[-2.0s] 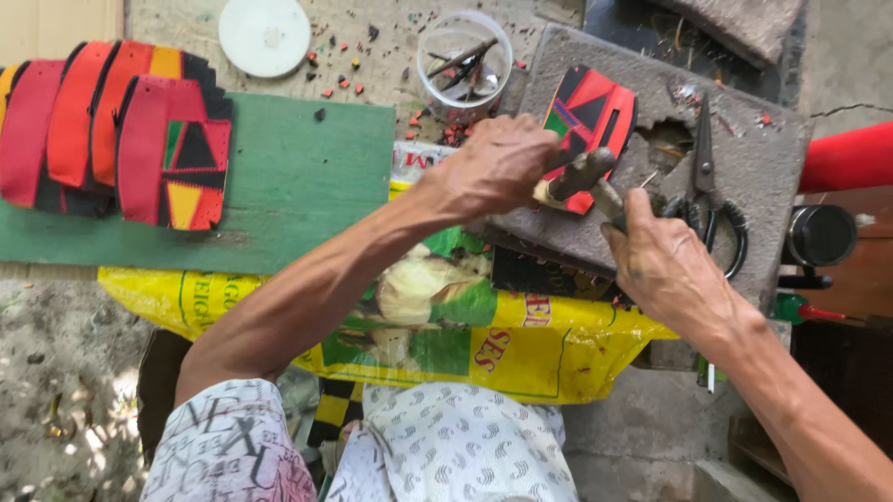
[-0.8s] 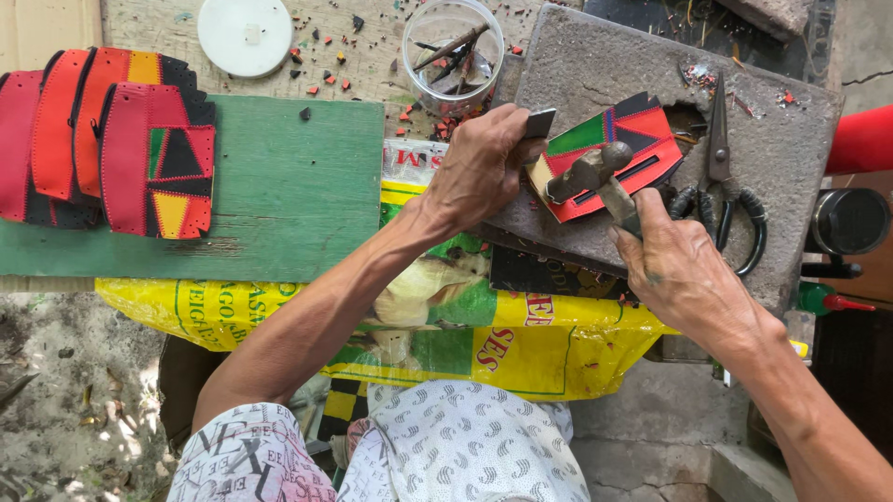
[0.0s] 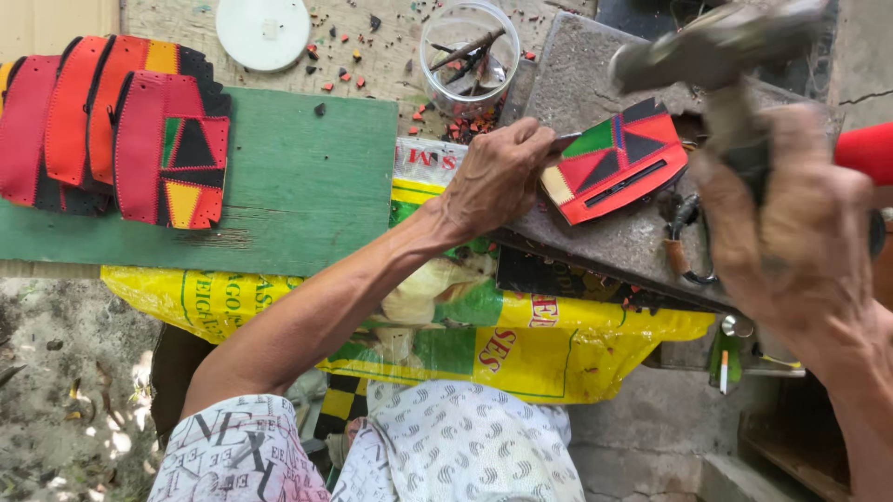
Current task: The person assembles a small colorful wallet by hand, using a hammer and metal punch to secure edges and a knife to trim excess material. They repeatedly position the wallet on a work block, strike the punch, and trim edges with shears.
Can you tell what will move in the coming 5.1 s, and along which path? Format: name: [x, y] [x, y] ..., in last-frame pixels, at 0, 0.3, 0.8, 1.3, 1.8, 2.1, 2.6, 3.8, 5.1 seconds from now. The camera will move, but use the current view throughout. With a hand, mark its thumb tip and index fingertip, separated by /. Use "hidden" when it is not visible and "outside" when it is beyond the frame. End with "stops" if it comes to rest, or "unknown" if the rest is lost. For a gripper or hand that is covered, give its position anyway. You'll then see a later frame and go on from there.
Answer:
colorful patchwork wallet: [614, 162] [614, 162] [614, 162] [614, 162] [618, 173] [579, 166] [589, 148] [571, 190] [572, 181]
wooden-handled hammer: [739, 139] [722, 134] [691, 156] [641, 210] [720, 207] [707, 211] [733, 187] [336, 237] [341, 226]
flat dark metal blade: [561, 144] [562, 141] [567, 146] [485, 168] [413, 186] stops
left hand: [539, 163]/[544, 145] [549, 157]/[543, 145] [553, 154]/[554, 140] [444, 160]/[435, 168] [582, 174]/[575, 122] [537, 162]/[547, 114] [557, 258]/[533, 257] [410, 238]/[409, 218] [484, 35]/[478, 28]
right hand: [693, 145]/[727, 135] [680, 140]/[717, 136] [675, 180]/[706, 167] [633, 229]/[657, 214] [700, 205]/[727, 192] [687, 214]/[711, 196] [716, 192]/[744, 178] [607, 232]/[573, 136] [611, 195]/[625, 167]

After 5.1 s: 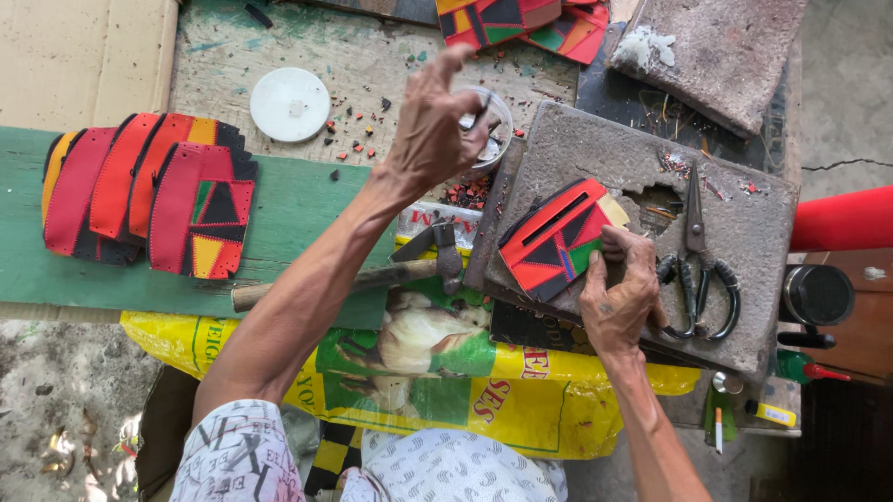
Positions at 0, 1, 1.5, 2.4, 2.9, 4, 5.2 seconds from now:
colorful patchwork wallet: [561, 238] [563, 222] [570, 234] [575, 222] [568, 221] [568, 215] [573, 216]
slim metal punch: hidden hidden [631, 252] [642, 239] [633, 247] [601, 227] [556, 222]
left hand: [484, 116]/[479, 109] [523, 230]/[513, 201] [525, 230]/[523, 214] [532, 224]/[549, 205] [523, 220]/[543, 206] [524, 224]/[531, 205] [418, 291]/[409, 250]
right hand: [597, 252]/[607, 227] [621, 244]/[633, 237] [628, 246]/[630, 236] [611, 234]/[631, 230] [604, 231]/[615, 232] [596, 224]/[590, 223] [545, 220]/[548, 223]

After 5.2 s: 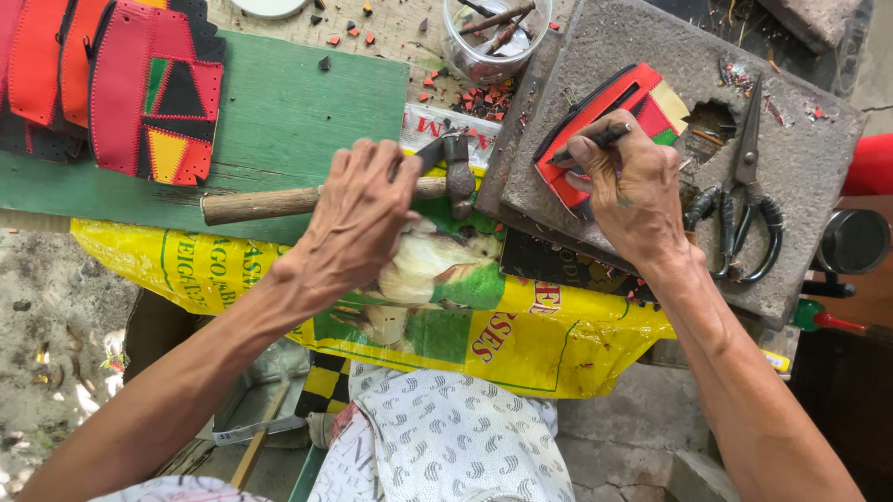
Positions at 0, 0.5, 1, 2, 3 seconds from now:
wooden-handled hammer: [346, 197] [341, 198] [350, 209] [531, 159] [501, 147]
left hand: [417, 219]/[408, 168] [393, 211]/[385, 182] [420, 209]/[396, 182] [565, 135]/[521, 119] [538, 116]/[497, 102]
right hand: [577, 141]/[579, 145] [573, 139]/[573, 145] [557, 147]/[569, 151] [559, 137]/[573, 135] [563, 136]/[576, 139]

